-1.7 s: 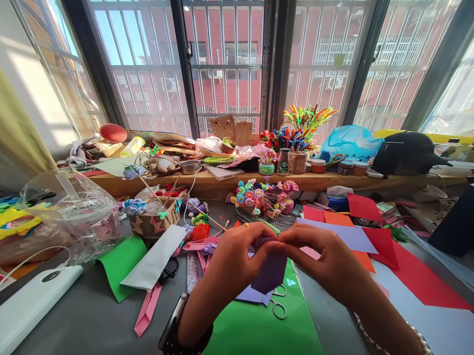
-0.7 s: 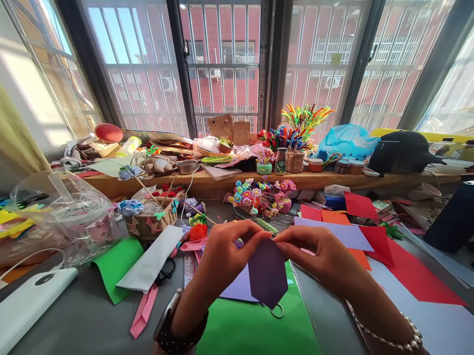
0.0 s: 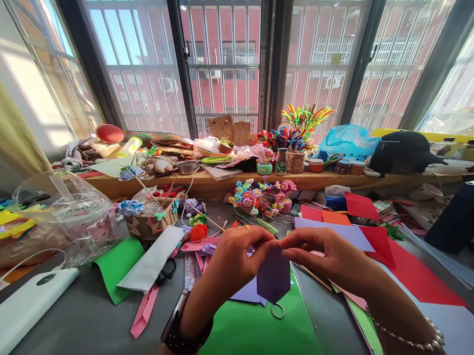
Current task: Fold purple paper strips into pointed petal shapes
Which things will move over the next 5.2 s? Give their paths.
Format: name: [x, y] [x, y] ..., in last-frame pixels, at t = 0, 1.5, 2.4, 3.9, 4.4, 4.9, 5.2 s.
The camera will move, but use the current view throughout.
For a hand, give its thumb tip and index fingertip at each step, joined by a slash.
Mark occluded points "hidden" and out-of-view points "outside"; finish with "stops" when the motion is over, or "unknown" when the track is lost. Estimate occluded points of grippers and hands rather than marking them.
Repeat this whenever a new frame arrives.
folded purple paper petal: [273, 273] [260, 201] [278, 210] [271, 201] [277, 199] [275, 200] [274, 202]
left hand: [276, 242]/[279, 250] [264, 219]/[265, 221] [280, 230]/[258, 204] [281, 229]/[260, 208] [277, 222]/[266, 213] [283, 228]/[262, 209] [283, 232]/[264, 210]
right hand: [285, 252]/[278, 254] [273, 224]/[274, 234] [286, 234]/[286, 239] [278, 220]/[277, 223] [284, 218]/[280, 230] [283, 217]/[281, 233] [284, 218]/[284, 235]

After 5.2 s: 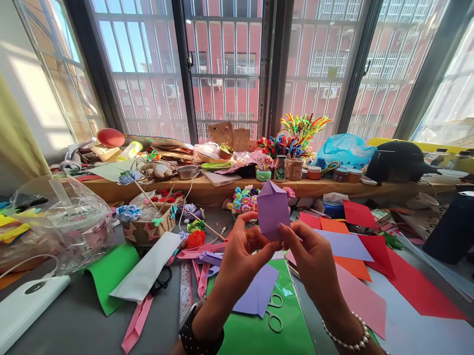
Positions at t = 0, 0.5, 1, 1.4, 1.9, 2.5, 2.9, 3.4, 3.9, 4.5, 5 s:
folded purple paper petal: [273, 210] [268, 213] [262, 221] [258, 226] [257, 224] [268, 235] [270, 239] stops
left hand: [282, 241]/[262, 218] [285, 241]/[268, 222] [284, 245]/[271, 226] [282, 245]/[269, 231] [282, 242]/[270, 232] [259, 229]/[257, 228] [265, 235]/[262, 236] [260, 225]/[266, 226] [264, 227]/[264, 231] [266, 234]/[267, 230] [264, 232]/[266, 231]
right hand: [282, 226]/[283, 244] [280, 228]/[283, 246] [278, 231]/[282, 249] [286, 223]/[285, 242] [279, 230]/[278, 240] [284, 230]/[280, 230] [285, 230]/[277, 227] [286, 232]/[275, 229] [283, 235]/[273, 227] [281, 230]/[274, 233] [278, 231]/[274, 233]

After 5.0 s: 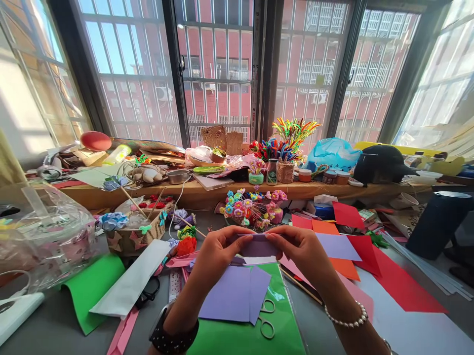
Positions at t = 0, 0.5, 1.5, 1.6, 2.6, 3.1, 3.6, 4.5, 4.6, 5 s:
folded purple paper petal: [258, 246] [258, 245] [260, 252] [260, 252] [260, 247] [262, 250] [258, 245] [262, 258] [260, 263] [250, 231]
left hand: [253, 237]/[256, 236] [254, 238]/[255, 238] [252, 242]/[260, 245] [254, 242]/[260, 244] [252, 241]/[254, 243] [257, 241]/[258, 243] [249, 234]/[252, 241] [257, 256]/[260, 262] [261, 259]/[263, 264] [254, 235]/[253, 236]
right hand: [268, 235]/[263, 238] [267, 235]/[263, 238] [269, 241]/[268, 248] [270, 241]/[269, 247] [272, 237]/[269, 239] [267, 240]/[267, 247] [270, 233]/[271, 244] [267, 240]/[270, 252] [264, 243]/[268, 253] [261, 244]/[259, 242]

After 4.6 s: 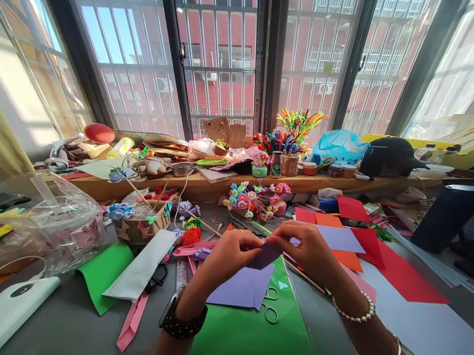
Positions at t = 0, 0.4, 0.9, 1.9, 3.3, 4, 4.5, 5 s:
folded purple paper petal: [265, 253] [256, 222] [264, 232] stops
left hand: [266, 250]/[268, 254] [260, 226]/[259, 227] [257, 230]/[255, 229] [263, 226]/[265, 224] [255, 228]/[262, 220] [263, 229]/[265, 226] stops
right hand: [269, 233]/[273, 244] [267, 234]/[264, 233] [274, 225]/[270, 232] [276, 226]/[265, 220] [279, 226]/[272, 229] [273, 230]/[268, 226] [273, 226]/[266, 225] [274, 224]/[270, 227]

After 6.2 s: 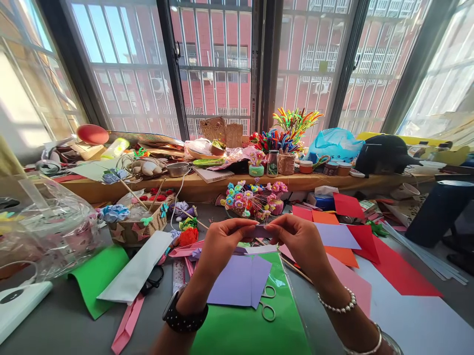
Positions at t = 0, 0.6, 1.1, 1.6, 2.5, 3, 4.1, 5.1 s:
folded purple paper petal: [261, 231] [259, 231] [260, 228] [256, 229] [255, 224] [253, 218] [252, 225] [246, 228]
left hand: [255, 227]/[258, 223] [253, 225]/[253, 224] [251, 224]/[250, 224] [250, 226]/[249, 224] [243, 219]/[242, 220] [251, 217]/[253, 217] [252, 223]/[252, 214] [253, 222]/[249, 232]
right hand: [267, 225]/[269, 231] [269, 224]/[273, 230] [272, 220]/[276, 229] [267, 226]/[266, 225] [270, 221]/[271, 223] [268, 224]/[264, 219] [261, 231]/[263, 229] [257, 236]/[253, 234]

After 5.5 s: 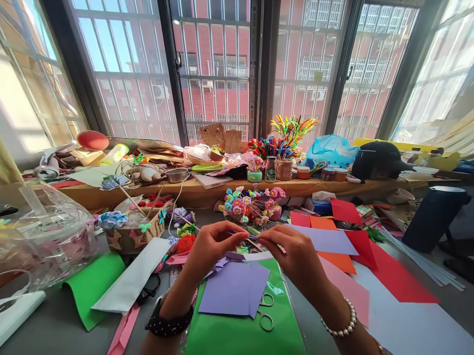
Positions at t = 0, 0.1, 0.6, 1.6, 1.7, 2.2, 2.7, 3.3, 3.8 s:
folded purple paper petal: [249, 238] [250, 238] [251, 245] [247, 249] [247, 249] [247, 247] [245, 229] [248, 232] [247, 247]
left hand: [249, 237]/[246, 238] [247, 238]/[247, 238] [249, 244]/[253, 244] [234, 251]/[238, 254] [234, 251]/[237, 254] [234, 245]/[235, 250] [250, 226]/[248, 223] [254, 235]/[253, 229] [256, 233]/[255, 243]
right hand: [262, 240]/[256, 242] [263, 240]/[258, 243] [259, 246]/[258, 250] [256, 249]/[257, 254] [256, 249]/[256, 254] [262, 247]/[262, 251] [262, 240]/[262, 247] [253, 247]/[254, 251] [260, 233]/[260, 245]

